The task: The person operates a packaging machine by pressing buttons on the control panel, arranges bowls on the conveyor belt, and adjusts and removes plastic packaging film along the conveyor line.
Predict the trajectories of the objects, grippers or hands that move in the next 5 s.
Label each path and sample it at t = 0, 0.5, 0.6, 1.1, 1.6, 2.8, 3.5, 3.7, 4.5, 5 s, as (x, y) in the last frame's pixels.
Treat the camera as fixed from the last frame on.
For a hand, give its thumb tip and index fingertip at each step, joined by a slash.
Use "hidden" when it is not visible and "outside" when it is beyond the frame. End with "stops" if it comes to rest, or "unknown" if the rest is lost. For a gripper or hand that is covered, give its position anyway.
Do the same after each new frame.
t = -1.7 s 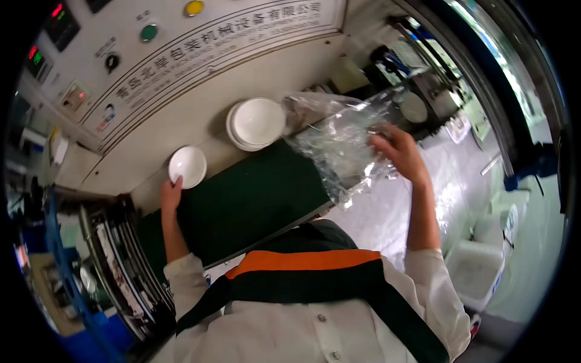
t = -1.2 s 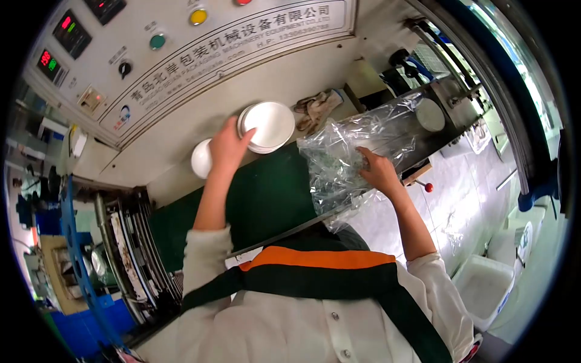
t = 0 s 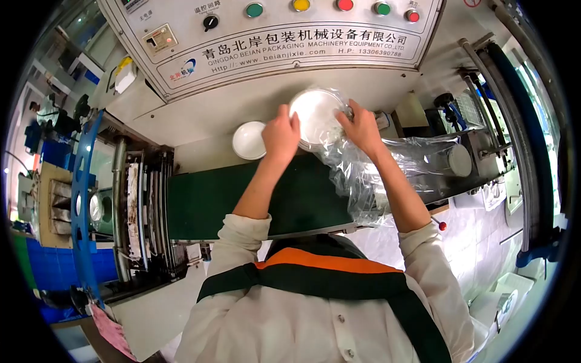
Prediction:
short stack of white bowls: (459, 161) (459, 161) (459, 161) (459, 161) (459, 161) (364, 191) (353, 122) stops
crumpled clear plastic film: (363, 168) (374, 139) (391, 113) (405, 85) (380, 102) (367, 125) (301, 198) (331, 164) (342, 183) (360, 178)
left hand: (295, 117)/(286, 115) (243, 134)/(226, 131) (279, 143)/(259, 119) (395, 62)/(400, 54) (361, 78)/(372, 74) (360, 123)/(367, 113) (341, 175)/(358, 166) (326, 159)/(340, 149) (402, 193)/(406, 168) (428, 165)/(426, 160)
right hand: (337, 115)/(346, 110) (340, 89)/(354, 67) (320, 73)/(339, 42) (426, 193)/(432, 182) (447, 163)/(448, 163) (380, 199)/(386, 186) (369, 130)/(377, 122) (389, 188)/(392, 178) unknown

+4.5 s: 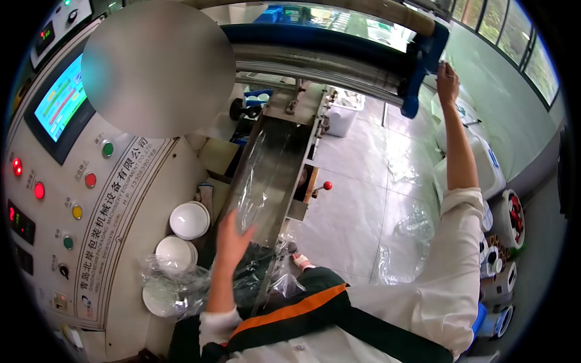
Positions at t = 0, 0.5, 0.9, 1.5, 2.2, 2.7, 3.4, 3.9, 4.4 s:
crumpled clear plastic film: (213, 277) (224, 256) (230, 243) (234, 244) (227, 258) (217, 267) (210, 273) (212, 273) (217, 273)
left hand: (254, 230)/(237, 213) (256, 182)/(251, 179) (267, 154)/(270, 158) (255, 202)/(253, 209) (248, 218)/(246, 220) (247, 231)/(245, 223) (244, 239)/(244, 236) stops
right hand: (442, 61)/(440, 64) (438, 42)/(441, 43) (440, 46)/(442, 46) (440, 48)/(442, 46) (407, 122)/(412, 117) unknown

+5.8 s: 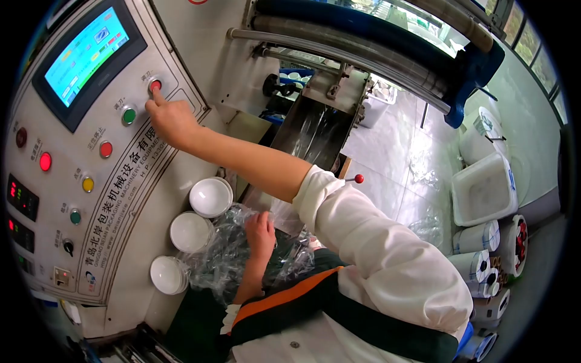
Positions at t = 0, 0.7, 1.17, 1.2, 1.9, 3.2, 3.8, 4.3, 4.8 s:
crumpled clear plastic film: (243, 256) (239, 234) (245, 218) (245, 218) (239, 224) (230, 286) (215, 312) hidden hidden
left hand: (270, 222)/(267, 213) (321, 138)/(300, 121) (312, 157)/(297, 141) (311, 158)/(296, 143) (305, 161)/(295, 150) (239, 300)/(223, 286) (221, 344)/(210, 335) outside (256, 331)/(248, 327)
right hand: (159, 116)/(158, 110) (162, 119)/(166, 113) (165, 119)/(171, 116) (165, 120)/(171, 116) (166, 122)/(170, 116) (321, 141)/(315, 138) (317, 134)/(310, 125) (327, 128)/(310, 119) (321, 122)/(316, 119)

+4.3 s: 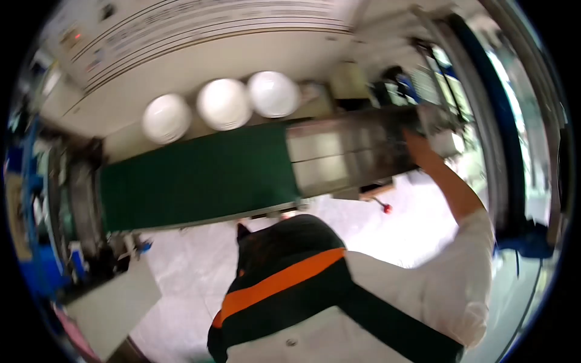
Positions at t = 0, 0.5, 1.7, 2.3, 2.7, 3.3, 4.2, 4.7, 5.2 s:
clear plastic film sleeve: hidden hidden hidden hidden (398, 137) (396, 145) (396, 143) (394, 144) (386, 147)
left hand: (206, 323)/(202, 321) (189, 240)/(186, 230) (212, 108)/(214, 115) outside outside (148, 158)/(161, 149) (226, 211)/(231, 213) (237, 236)/(229, 228) (251, 244)/(243, 237)
right hand: (406, 148)/(402, 129) (406, 139)/(405, 134) (404, 141)/(403, 139) (404, 142)/(405, 140) (407, 140)/(406, 132) (404, 141)/(402, 138) (405, 142)/(402, 138) (405, 142)/(402, 139) (394, 143)/(391, 140)

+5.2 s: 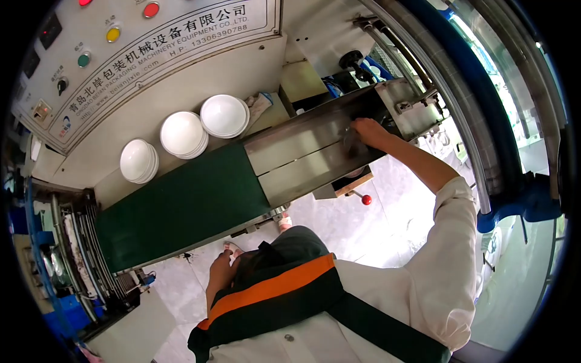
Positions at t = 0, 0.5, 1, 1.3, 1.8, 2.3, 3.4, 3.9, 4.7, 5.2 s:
clear plastic film sleeve: (352, 138) (323, 152) (299, 163) (274, 173) (231, 188) (213, 198) (206, 199) (144, 234) (127, 237) (149, 226)
white bowl set: hidden hidden hidden hidden (352, 140) (352, 140) (352, 140) (352, 140) (352, 140) (131, 228)
left hand: (238, 260)/(230, 255) (209, 267)/(202, 260) (215, 269)/(209, 263) (227, 268)/(224, 259) (232, 210)/(221, 195) (188, 213)/(184, 210) (180, 304)/(170, 298) (150, 313)/(143, 308) (126, 307)/(126, 307) (127, 296)/(129, 293)
right hand: (359, 132)/(356, 129) (325, 151)/(320, 147) (271, 174)/(266, 170) (236, 188)/(230, 182) (179, 208)/(179, 208) (161, 217)/(151, 199) (146, 234)/(144, 232) (118, 242)/(115, 239) (145, 305)/(143, 303) (147, 246)/(122, 214)

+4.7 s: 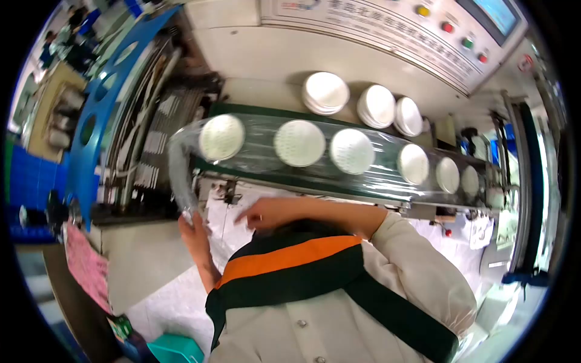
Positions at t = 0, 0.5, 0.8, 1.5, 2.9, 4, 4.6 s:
clear plastic film sleeve: (268, 145) (318, 152) (254, 144) (254, 145) (248, 139) (312, 152) (244, 137)
white bowl set: (221, 137) (221, 137) (221, 137) (211, 136) (209, 131) stops
white bowl set: (300, 142) (290, 141) stops
left hand: (196, 214)/(192, 214) (214, 203)/(214, 201) (212, 204)/(210, 203) (182, 189)/(183, 187) (101, 141)/(105, 143) (89, 111)/(91, 108) (96, 105)/(101, 104)
right hand: (256, 226)/(246, 222) (302, 168)/(308, 122) (295, 169)/(300, 122) (233, 153)/(221, 117) (137, 145)/(130, 148) (469, 47)/(469, 49) (471, 47)/(470, 48)

